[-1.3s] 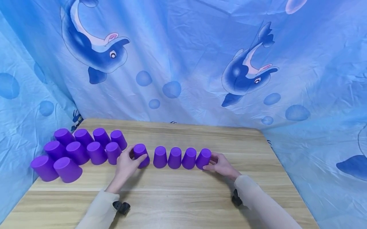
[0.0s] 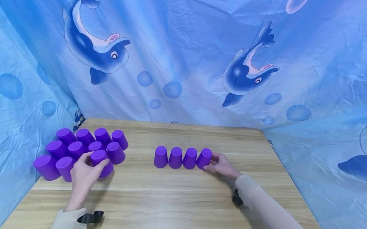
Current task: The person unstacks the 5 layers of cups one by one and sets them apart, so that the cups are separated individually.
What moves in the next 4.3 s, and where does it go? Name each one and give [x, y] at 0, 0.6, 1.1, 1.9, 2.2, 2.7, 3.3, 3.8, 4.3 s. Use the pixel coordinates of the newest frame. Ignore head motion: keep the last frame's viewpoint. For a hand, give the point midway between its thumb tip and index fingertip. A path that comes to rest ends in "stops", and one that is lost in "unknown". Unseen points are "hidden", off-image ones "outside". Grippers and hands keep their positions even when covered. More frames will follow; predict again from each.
purple plastic cup: [102, 163] [94, 167] [90, 167] [87, 165] stops
purple plastic cup: [161, 157] [161, 157] [161, 157] [161, 157] [161, 157] [161, 157] [158, 156] [147, 162] [128, 169]
left hand: [96, 158] [86, 162] [81, 164] [111, 150] [135, 149] [156, 153] [156, 153] [144, 158] [123, 164]

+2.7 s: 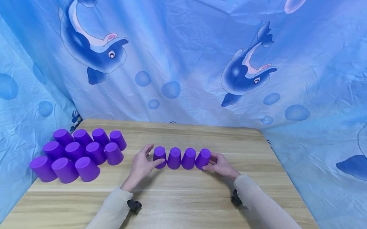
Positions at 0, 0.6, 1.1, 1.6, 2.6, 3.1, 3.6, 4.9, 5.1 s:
purple plastic cup: [159, 157] [156, 157] [145, 163] [126, 170] [104, 171] stops
purple plastic cup: [174, 158] [174, 158] [174, 158] [174, 158] [174, 158] [174, 158] [174, 158] [174, 157] [169, 151]
left hand: [154, 153] [154, 154] [142, 158] [121, 165] [98, 167] [101, 157] [126, 147] [170, 155] [165, 149]

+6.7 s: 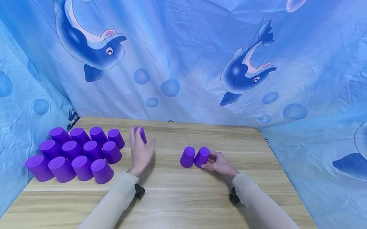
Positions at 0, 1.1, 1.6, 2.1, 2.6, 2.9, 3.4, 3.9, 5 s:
purple plastic cup: [188, 157] [182, 156] [160, 150] [143, 151] [135, 151] stops
purple plastic cup: [202, 158] [202, 158] [202, 158] [202, 158] [202, 157] [201, 157] [175, 162] [151, 170] [139, 173]
left hand: [144, 134] [180, 155] [157, 150] [138, 149] [130, 149] stops
right hand: [198, 161] [198, 161] [199, 161] [199, 161] [199, 162] [197, 162] [172, 166] [148, 174] [134, 177]

